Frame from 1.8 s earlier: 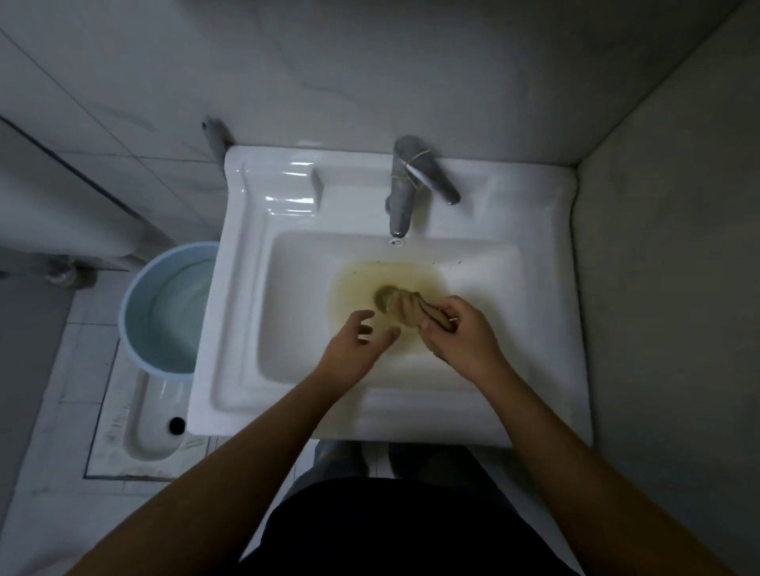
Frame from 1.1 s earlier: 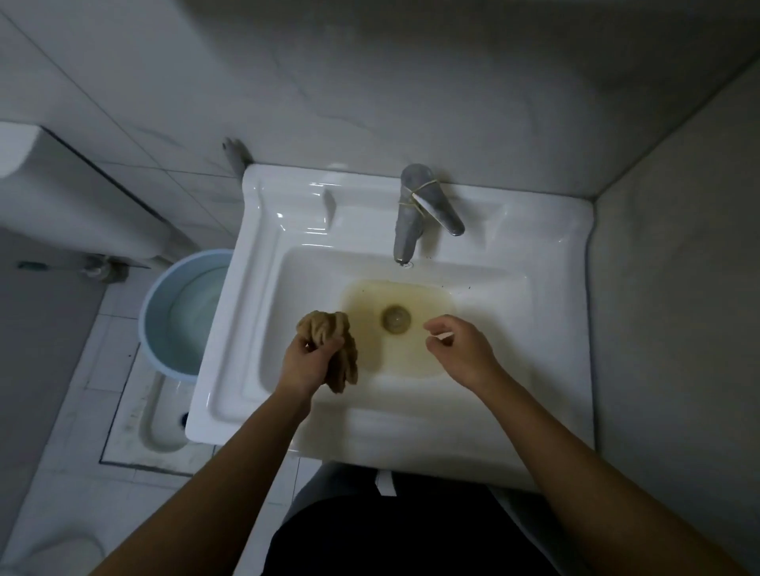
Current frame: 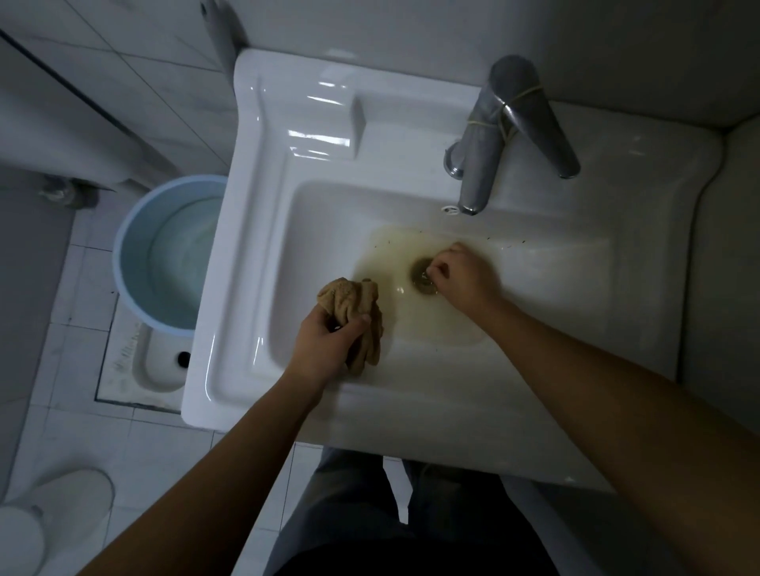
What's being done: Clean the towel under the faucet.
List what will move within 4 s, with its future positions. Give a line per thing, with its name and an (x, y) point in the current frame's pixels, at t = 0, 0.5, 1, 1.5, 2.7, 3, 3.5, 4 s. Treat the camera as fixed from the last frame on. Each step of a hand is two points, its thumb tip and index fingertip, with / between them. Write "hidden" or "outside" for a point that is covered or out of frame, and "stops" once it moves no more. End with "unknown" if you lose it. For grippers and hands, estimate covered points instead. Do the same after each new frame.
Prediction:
brown towel: (353, 315) (381, 274) (371, 266) (399, 253) (434, 258) (432, 257) (442, 253) (437, 245)
chrome faucet lever handle: (539, 122) (538, 129) (538, 108) stops
round metal drain stopper: (425, 276) (441, 284) (441, 284) (441, 284) hidden hidden hidden hidden
left hand: (365, 319)/(357, 305) (391, 275)/(392, 265) (388, 271)/(382, 258) (420, 253)/(404, 240) (437, 242)/(416, 230) (417, 247)/(423, 262) (396, 227)/(413, 234) (375, 217)/(380, 224)
right hand: (432, 272)/(436, 278) (556, 189)/(540, 188) (572, 147)/(547, 167) (518, 240)/(506, 247) (447, 253)/(438, 244) (441, 254)/(436, 247) (488, 235)/(485, 259) (478, 213)/(464, 227)

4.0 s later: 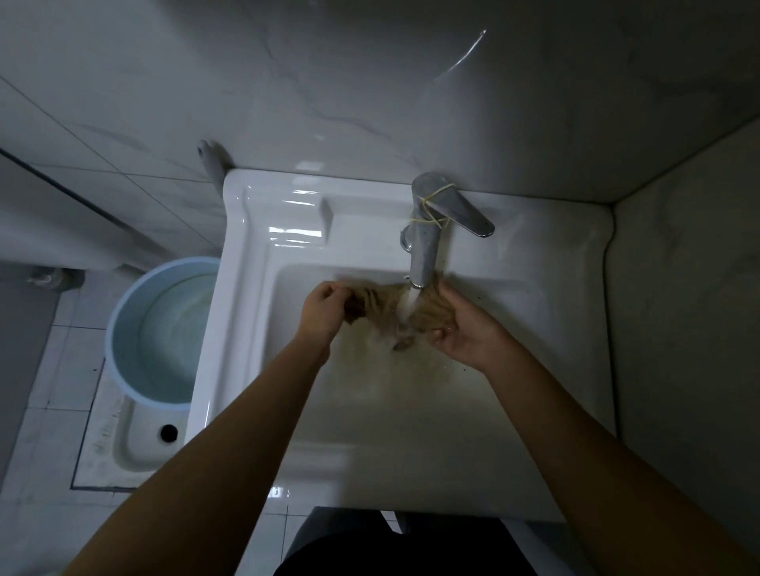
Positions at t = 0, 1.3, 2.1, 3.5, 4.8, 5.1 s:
brown towel: (400, 311) (409, 339) (404, 326) (401, 315) (405, 309) (407, 323)
left hand: (347, 291)/(352, 296) (394, 287)/(411, 311) (387, 302)/(401, 304) (349, 269)/(362, 282) (408, 321)/(399, 307) (390, 322)/(399, 290)
right hand: (430, 283)/(420, 295) (405, 294)/(397, 310) (419, 313)/(411, 317) (427, 312)/(431, 329) (395, 332)/(400, 311) (402, 335)/(400, 328)

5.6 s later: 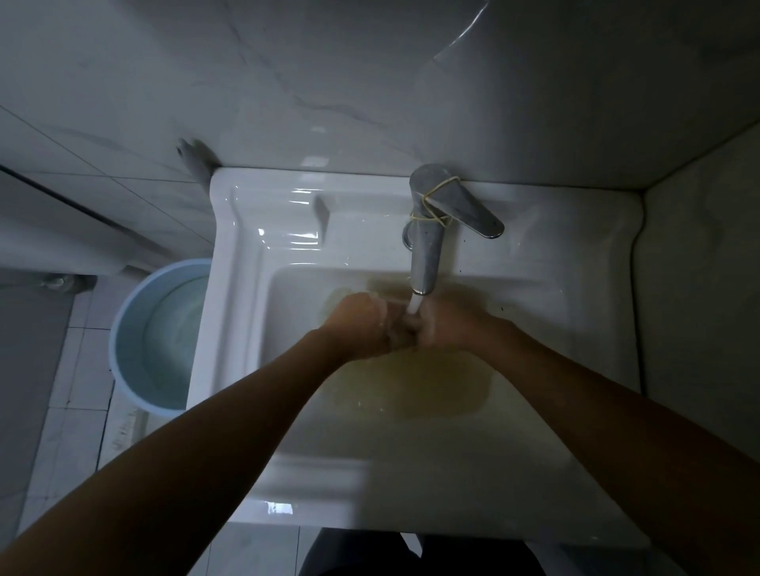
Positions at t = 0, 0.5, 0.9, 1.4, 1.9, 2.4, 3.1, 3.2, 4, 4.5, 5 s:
brown towel: (404, 324) (408, 317) (405, 328) (401, 349) (350, 359) (342, 366) (389, 403) (391, 404) (395, 376) (403, 380) (384, 395)
left hand: (411, 330)/(403, 315) (400, 332)/(404, 288) (389, 321)/(381, 319) (393, 359)/(387, 353) (357, 388)/(343, 386) (345, 406)/(330, 393) (367, 401)/(387, 368) (370, 401)/(381, 383) (392, 413)/(365, 399) (401, 403)/(387, 385) (372, 419)/(358, 396)
right hand: (405, 338)/(411, 333) (410, 326)/(416, 325) (410, 333)/(411, 322) (401, 370)/(401, 347) (492, 221)/(469, 262) (494, 253)/(476, 300) (391, 444)/(408, 441) (391, 451)/(415, 448) (401, 369)/(403, 367) (419, 390)/(430, 373) (397, 420)/(416, 390)

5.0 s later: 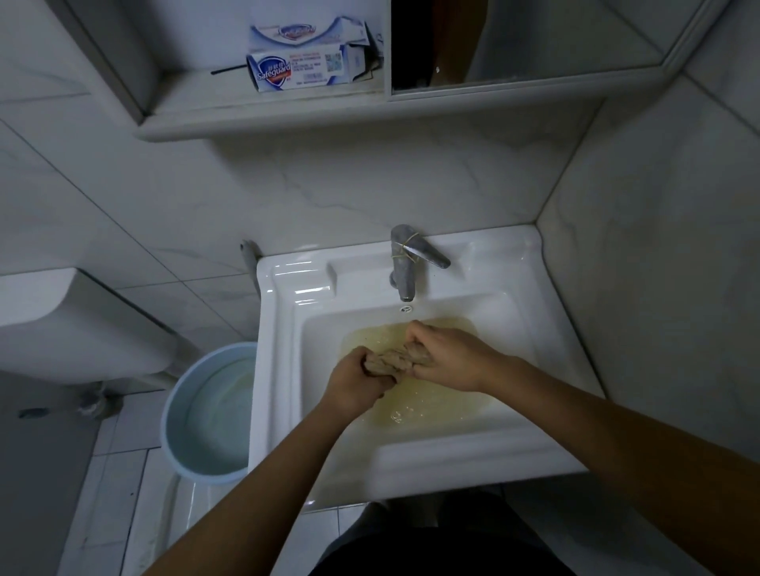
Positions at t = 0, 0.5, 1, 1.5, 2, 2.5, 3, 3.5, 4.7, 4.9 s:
brown towel: (395, 361) (392, 372) (378, 360) (371, 369) (370, 365) (385, 355) (373, 348) (397, 342) (363, 414) (356, 461)
left hand: (391, 383)/(379, 372) (363, 368)/(375, 359) (351, 348)/(353, 343) (348, 354)/(359, 351) (348, 355)/(358, 349) (350, 343)/(356, 364) (327, 322)/(353, 320) (342, 301)/(349, 301) (315, 369)/(335, 360) (296, 419)/(317, 407)
right hand: (407, 371)/(415, 348) (421, 361)/(424, 389) (405, 352)/(396, 359) (406, 363)/(395, 366) (379, 364)/(376, 367) (406, 348)/(402, 348) (419, 369)/(422, 361) (402, 321)/(408, 325) (366, 397)/(357, 388) (357, 441)/(351, 441)

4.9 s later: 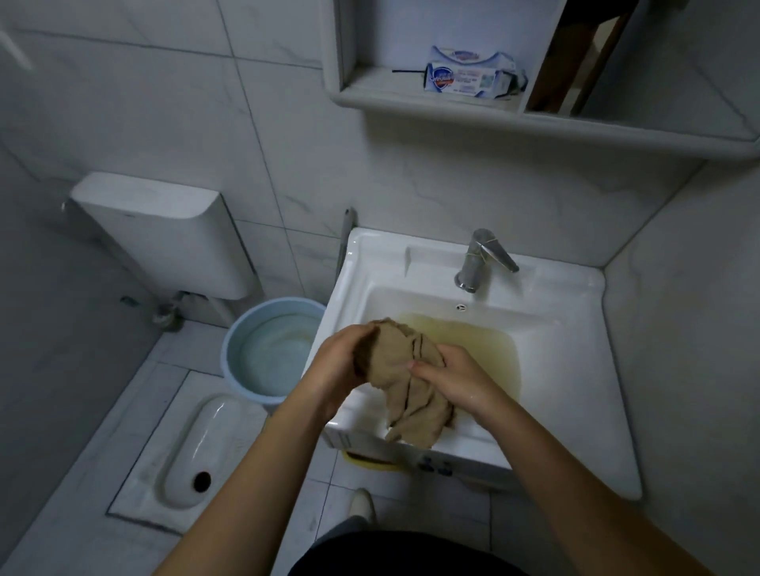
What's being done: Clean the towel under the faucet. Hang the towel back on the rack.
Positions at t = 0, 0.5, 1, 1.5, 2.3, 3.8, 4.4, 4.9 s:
brown towel: (406, 379) (346, 557) outside outside outside outside outside outside
left hand: (375, 327)/(388, 329) outside outside outside outside outside outside outside
right hand: (411, 365)/(406, 365) (313, 553)/(321, 551) outside outside outside outside outside outside

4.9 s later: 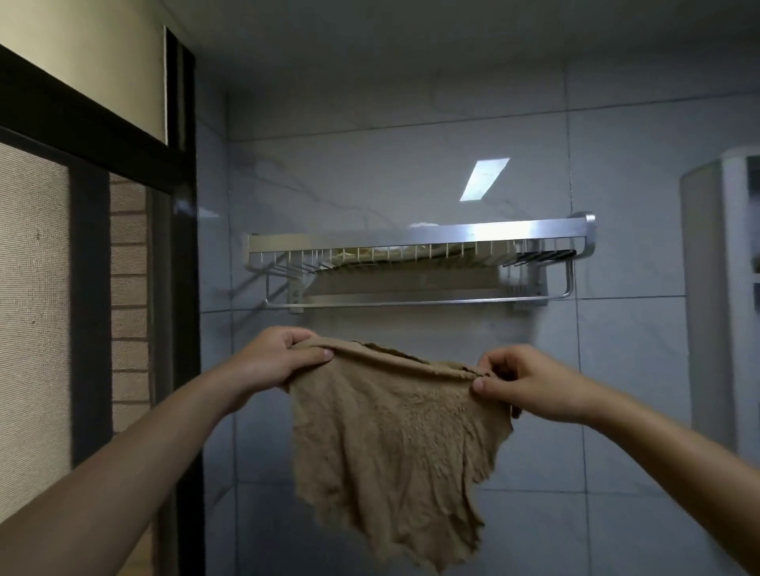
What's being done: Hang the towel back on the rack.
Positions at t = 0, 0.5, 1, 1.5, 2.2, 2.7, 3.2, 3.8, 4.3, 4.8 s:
brown towel: (398, 439) (365, 334) (363, 350) (360, 343) (367, 341) (379, 342) (372, 341) (354, 339) (324, 342) (323, 345)
left hand: (332, 351)/(332, 359) (307, 287)/(305, 286) (313, 292)/(307, 293) (320, 309)/(319, 302) (319, 305)/(324, 299) (359, 307)/(358, 300) (321, 319)/(318, 303) (303, 326)/(304, 304) (287, 313)/(303, 298) (306, 314)/(301, 313)
right hand: (469, 382)/(481, 392) (420, 277)/(422, 281) (420, 285)/(427, 285) (399, 307)/(400, 296) (436, 308)/(435, 302) (436, 317)/(448, 296) (432, 319)/(450, 308) (387, 280)/(388, 284) (329, 300)/(324, 298) (329, 313)/(334, 305)

